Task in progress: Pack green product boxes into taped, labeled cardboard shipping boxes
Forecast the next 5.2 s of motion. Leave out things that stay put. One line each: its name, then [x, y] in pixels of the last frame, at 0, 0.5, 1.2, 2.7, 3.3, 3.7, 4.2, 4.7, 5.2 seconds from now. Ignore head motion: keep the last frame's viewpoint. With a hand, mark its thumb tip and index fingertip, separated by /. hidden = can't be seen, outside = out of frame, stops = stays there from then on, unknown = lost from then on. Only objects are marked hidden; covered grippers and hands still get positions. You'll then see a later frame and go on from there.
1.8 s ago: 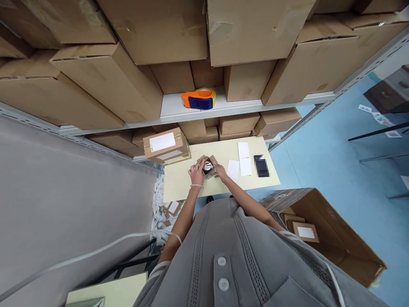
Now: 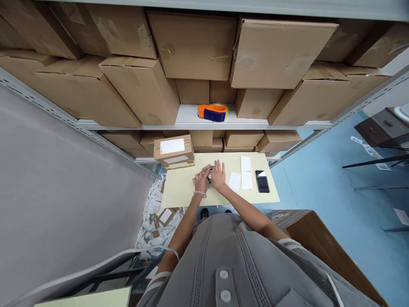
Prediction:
light blue bottle with metal lid: [210, 177] [211, 175] [233, 160] [227, 167] [215, 165] [217, 167] [220, 156] [202, 106] [227, 45]
left hand: [205, 179]/[209, 168] [212, 182]/[209, 171] [212, 180]/[207, 167] [213, 168]/[218, 160] [221, 171]/[215, 167] [222, 170]/[213, 168] [220, 167]/[221, 162] [212, 117]/[202, 105] [212, 65]/[219, 50]
right hand: [211, 179]/[212, 166] [212, 181]/[211, 170] [248, 156]/[250, 152] [243, 171]/[236, 174] [230, 175]/[217, 184] [225, 181]/[226, 181] [231, 163]/[219, 178] [232, 122]/[208, 131] [251, 77]/[222, 95]

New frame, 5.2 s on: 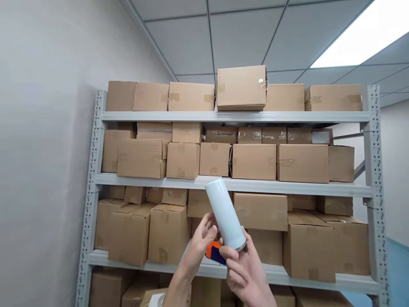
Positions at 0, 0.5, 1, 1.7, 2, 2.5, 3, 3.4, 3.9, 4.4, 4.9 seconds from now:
light blue bottle with metal lid: [225, 214] [222, 227] [228, 246] outside outside outside outside outside outside outside outside
left hand: [217, 226]/[221, 215] [225, 236]/[222, 221] [216, 255]/[224, 237] outside/[212, 306] outside outside outside outside outside outside outside

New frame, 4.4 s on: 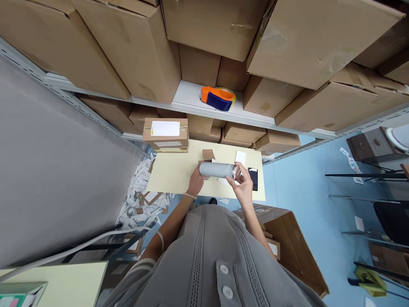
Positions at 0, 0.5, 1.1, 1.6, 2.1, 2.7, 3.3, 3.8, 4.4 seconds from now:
green and pink product box: [206, 165] [205, 170] [205, 171] [204, 173] [204, 172] [207, 171] [206, 174] stops
light blue bottle with metal lid: [219, 171] [214, 164] [206, 171] [205, 172] [206, 168] hidden hidden hidden hidden
left hand: [204, 175]/[209, 170] [202, 176]/[212, 172] [202, 178]/[203, 175] [201, 180]/[203, 177] [197, 176]/[196, 172] [202, 178]/[210, 170] [202, 176]/[205, 171] [202, 174]/[202, 168] [200, 173]/[202, 171]
right hand: [227, 176]/[235, 163] [220, 169]/[220, 154] [208, 176]/[208, 165] [205, 177]/[208, 168] [213, 172]/[212, 163] [213, 173]/[209, 168] [216, 160]/[212, 157] [209, 174]/[206, 167] [207, 174]/[203, 168]

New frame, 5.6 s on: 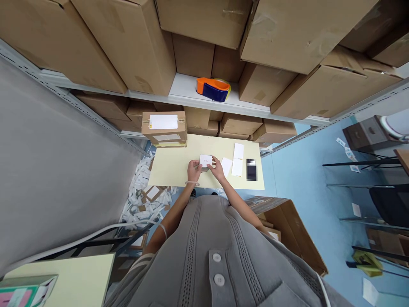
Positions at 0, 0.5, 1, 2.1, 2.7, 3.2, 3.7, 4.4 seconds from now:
green and pink product box: [205, 162] [206, 162] [206, 162] [203, 161] [188, 164] [173, 160] [177, 165] [176, 158]
left hand: [201, 165]/[198, 163] [203, 166]/[199, 161] [204, 167]/[206, 166] [202, 166]/[203, 162] [175, 166]/[174, 168] [158, 166]/[158, 169] [164, 169]/[162, 172] [127, 205]/[118, 203]
right hand: [207, 164]/[211, 155] [206, 167]/[211, 154] [208, 166]/[205, 164] [204, 166]/[203, 154] [194, 162]/[199, 155] [181, 161]/[184, 152] [188, 161]/[189, 157] [180, 184]/[183, 173]

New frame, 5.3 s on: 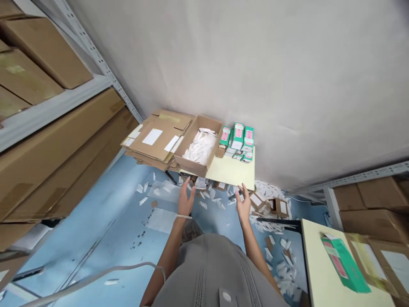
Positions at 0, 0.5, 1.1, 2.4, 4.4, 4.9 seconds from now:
foldable cardboard shipping box with white labels: [157, 136] [157, 136] [156, 134] [306, 199] outside outside
left hand: [195, 188]/[191, 178] [144, 158]/[143, 157] [149, 151]/[149, 155] [270, 208]/[264, 200] outside/[380, 306] outside
right hand: [237, 192]/[242, 184] [164, 160]/[168, 151] [162, 163]/[164, 155] [364, 306]/[379, 305] unknown

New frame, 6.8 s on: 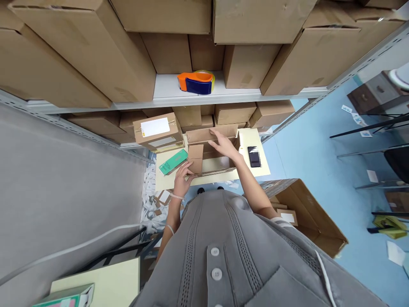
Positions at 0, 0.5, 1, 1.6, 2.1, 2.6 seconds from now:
left hand: [195, 174]/[193, 177] [198, 173]/[194, 176] [197, 172]/[196, 166] [194, 166]/[183, 159] [194, 166]/[185, 160] [196, 162]/[190, 151]
right hand: [209, 142]/[208, 130] [232, 146]/[228, 140] [236, 146]/[231, 142] [244, 151]/[244, 144] [237, 147]/[233, 143] [232, 154]/[233, 144]

